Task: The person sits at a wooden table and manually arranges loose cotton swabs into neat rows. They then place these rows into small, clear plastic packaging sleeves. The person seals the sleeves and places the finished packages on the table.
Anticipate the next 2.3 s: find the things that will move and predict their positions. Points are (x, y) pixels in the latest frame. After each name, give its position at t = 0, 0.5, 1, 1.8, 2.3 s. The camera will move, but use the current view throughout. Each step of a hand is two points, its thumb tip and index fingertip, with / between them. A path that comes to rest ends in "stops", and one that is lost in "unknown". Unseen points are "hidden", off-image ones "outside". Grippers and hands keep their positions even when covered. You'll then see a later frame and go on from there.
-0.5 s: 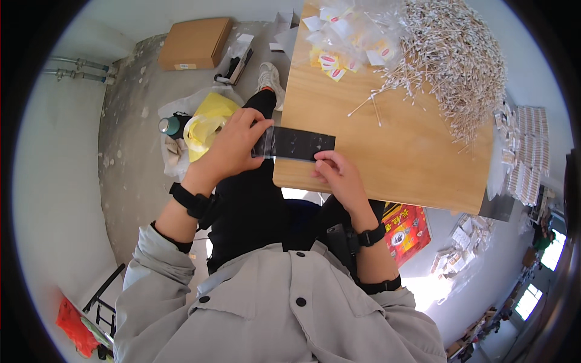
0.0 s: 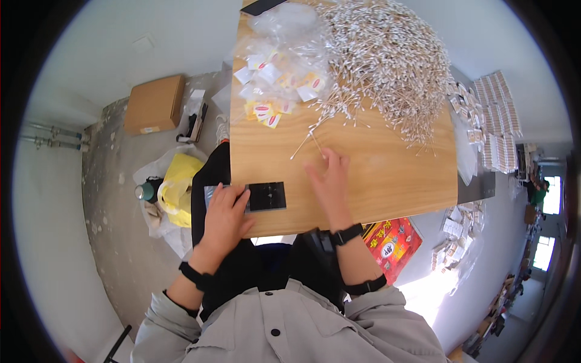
pair of cotton swabs: (310, 143) (307, 162) (313, 176) stops
small bunch of cotton swabs: hidden hidden (316, 142) (315, 151) (314, 161)
left hand: (249, 219)/(250, 191) (308, 197)/(302, 160) (314, 203)/(308, 170) (316, 202)/(311, 171) (313, 199)/(305, 162)
right hand: (309, 165)/(322, 152) (314, 159)/(313, 149) (319, 143)/(320, 139) (323, 148)/(325, 144) (320, 153)/(319, 150)

